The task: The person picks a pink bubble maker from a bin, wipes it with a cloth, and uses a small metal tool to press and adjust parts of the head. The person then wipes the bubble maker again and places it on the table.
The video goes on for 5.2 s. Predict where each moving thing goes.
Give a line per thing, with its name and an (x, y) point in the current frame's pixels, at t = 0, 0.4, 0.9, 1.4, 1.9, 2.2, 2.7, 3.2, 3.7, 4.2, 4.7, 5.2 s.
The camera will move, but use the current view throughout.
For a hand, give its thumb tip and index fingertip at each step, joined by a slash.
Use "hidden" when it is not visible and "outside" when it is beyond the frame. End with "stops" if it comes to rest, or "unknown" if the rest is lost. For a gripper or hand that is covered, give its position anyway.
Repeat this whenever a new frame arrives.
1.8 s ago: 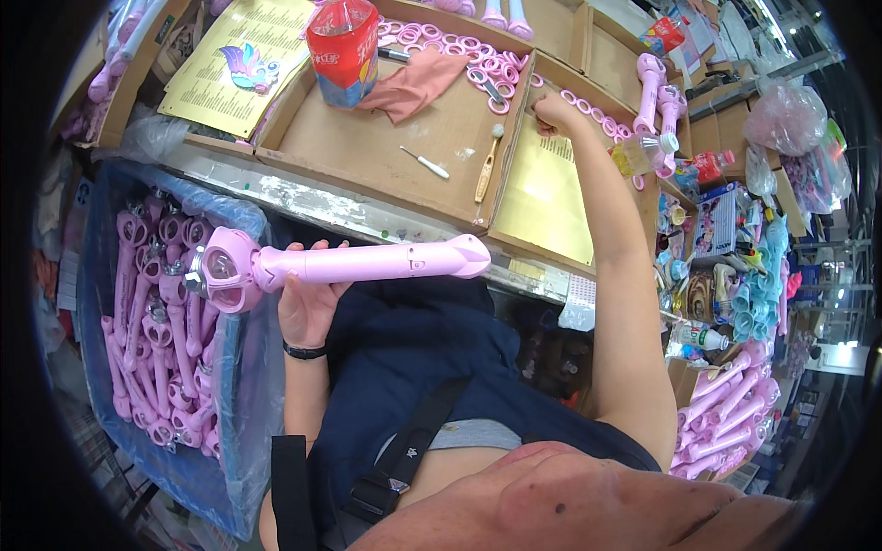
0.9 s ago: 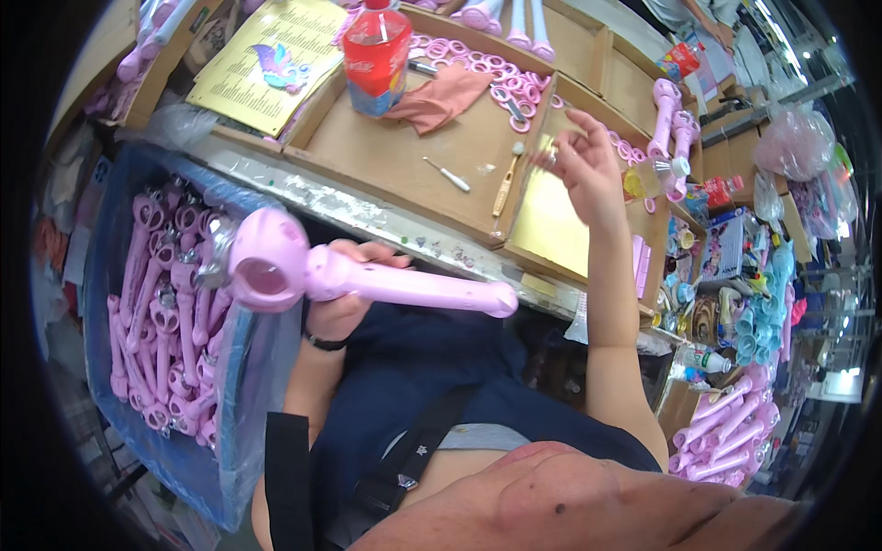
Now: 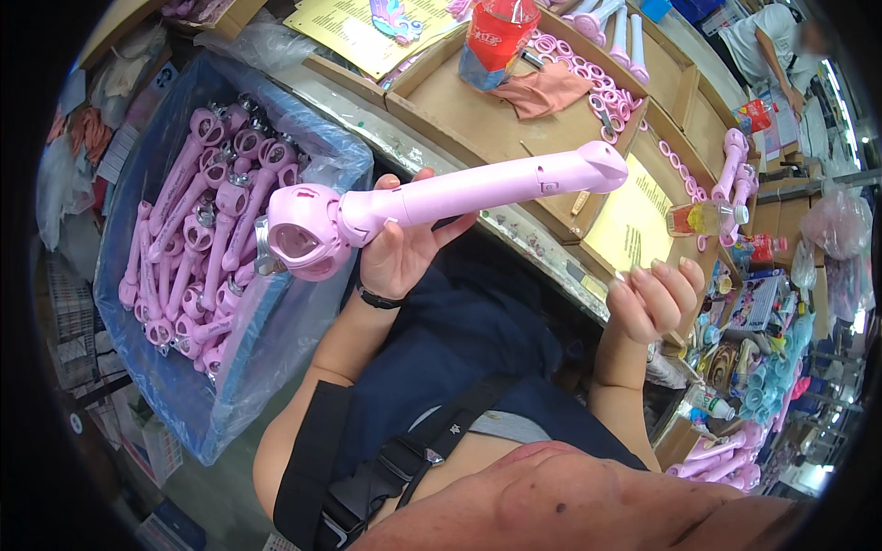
pink bubble wand with silver crown: (427, 201) (438, 205) (434, 210) (436, 211) (438, 211) (434, 212) (418, 217) (482, 99) (489, 124) (522, 157) (508, 170) (709, 107)
small clear printed sticker: (619, 277) (547, 210) (517, 204) (518, 205) (516, 203) (514, 202) (497, 207) (493, 204) (490, 203) (503, 235) (499, 257) hidden
left hand: (392, 227)/(394, 183) (416, 224)/(416, 179) (421, 220)/(428, 180) unknown
right hand: (611, 265)/(605, 288) (568, 219)/(576, 201) (538, 214)/(553, 199) (540, 212)/(550, 201) (538, 212)/(551, 200) (523, 212)/(550, 194) (565, 206)/(604, 186) (459, 233)/(489, 200) (462, 273)/(473, 242) (472, 275)/(501, 244) (467, 303)/(482, 273) (688, 111)/(686, 117)

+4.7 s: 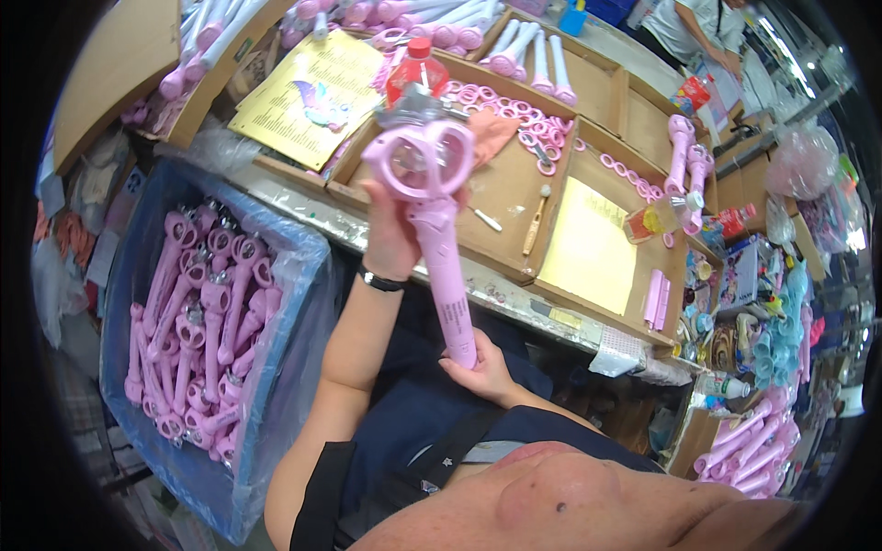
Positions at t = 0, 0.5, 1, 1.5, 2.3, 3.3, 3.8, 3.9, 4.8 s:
pink bubble wand with silver crown: (437, 237) (641, 105) (640, 125) stops
pink bubble wand with silver crown: hidden hidden (200, 348) (220, 327) (324, 235) (467, 213) (475, 213) (466, 217) (324, 276)
salmon pink cloth: (491, 135) (491, 135) (491, 135) (491, 135) (485, 164) (457, 238) (448, 253) (432, 291) (481, 342)
left hand: (369, 180)/(440, 162) (379, 341)/(383, 331) (242, 349)/(251, 348) (225, 378)/(209, 369) (352, 359)/(341, 318) (467, 310)/(446, 269) (466, 320)/(445, 278) (463, 326)/(453, 294) (281, 210)/(313, 196)
right hand: (443, 360)/(452, 329) (622, 115)/(623, 121) (627, 124)/(641, 126) (571, 187)/(574, 181) (523, 133)/(526, 136) (466, 216)/(473, 198) (451, 238)/(445, 224) (431, 270)/(428, 254) (494, 334)/(486, 321)

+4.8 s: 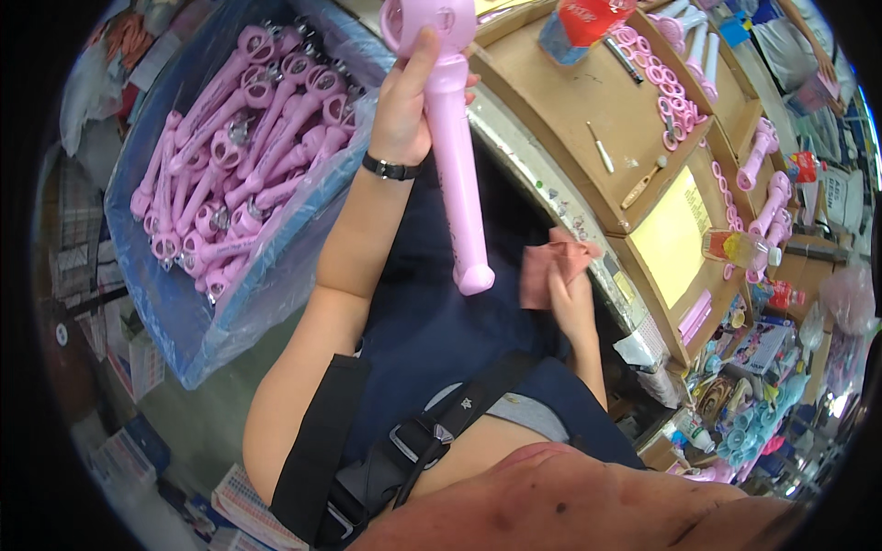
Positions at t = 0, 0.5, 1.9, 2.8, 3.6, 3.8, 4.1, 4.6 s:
pink bubble wand with silver crown: (448, 124) (455, 152) (542, 205) (534, 211) (509, 194) (418, 115) (392, 105) (408, 126)
salmon pink cloth: (551, 270) (584, 225) (639, 176) (601, 184) (529, 196) (574, 215) (580, 234) (530, 242)
left hand: (419, 38)/(453, 43) (416, 40)/(458, 52) (558, 223)/(528, 118) (537, 230)/(506, 116) (479, 110)/(520, 107) (328, 16)/(426, 21) (275, 36)/(362, 18) (295, 72)/(403, 36)
right hand: (555, 267)/(551, 251) (607, 223)/(602, 200) (621, 180)/(620, 145) (625, 164)/(597, 128) (518, 208)/(526, 185) (603, 216)/(590, 188) (614, 233)/(589, 198) (541, 216)/(532, 193)

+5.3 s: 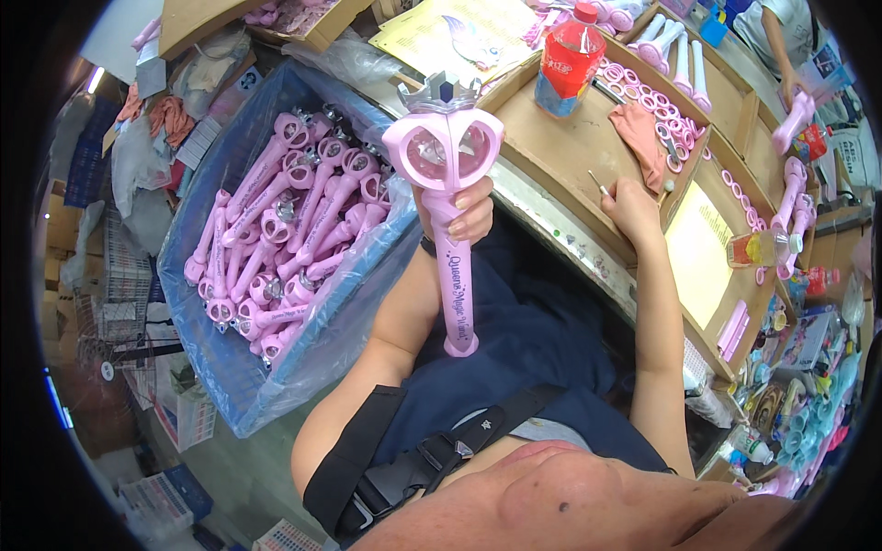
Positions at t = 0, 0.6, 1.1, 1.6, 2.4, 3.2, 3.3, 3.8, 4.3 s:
pink bubble wand with silver crown: (449, 227) (483, 225) (491, 227) (489, 223) (518, 217) (517, 223) (512, 225) (513, 229) (516, 234)
small metal tool with white handle: (601, 186) (570, 221) (550, 212) (553, 205) (561, 224) (572, 225) (567, 229) (564, 240) (572, 246)
left hand: (404, 163)/(486, 150) (454, 155)/(506, 151) (489, 164)/(504, 153) (521, 201)/(496, 152) (542, 233)/(492, 154) (542, 241)/(495, 161) (542, 241)/(490, 159) (539, 245)/(479, 174) (534, 255)/(479, 181)
right hand: (605, 198)/(615, 187) (562, 224)/(570, 213) (551, 214)/(556, 208) (553, 214)/(560, 202) (572, 216)/(563, 227) (578, 225)/(570, 239) (574, 232)/(576, 234) (573, 234)/(567, 243) (568, 250)/(572, 243)

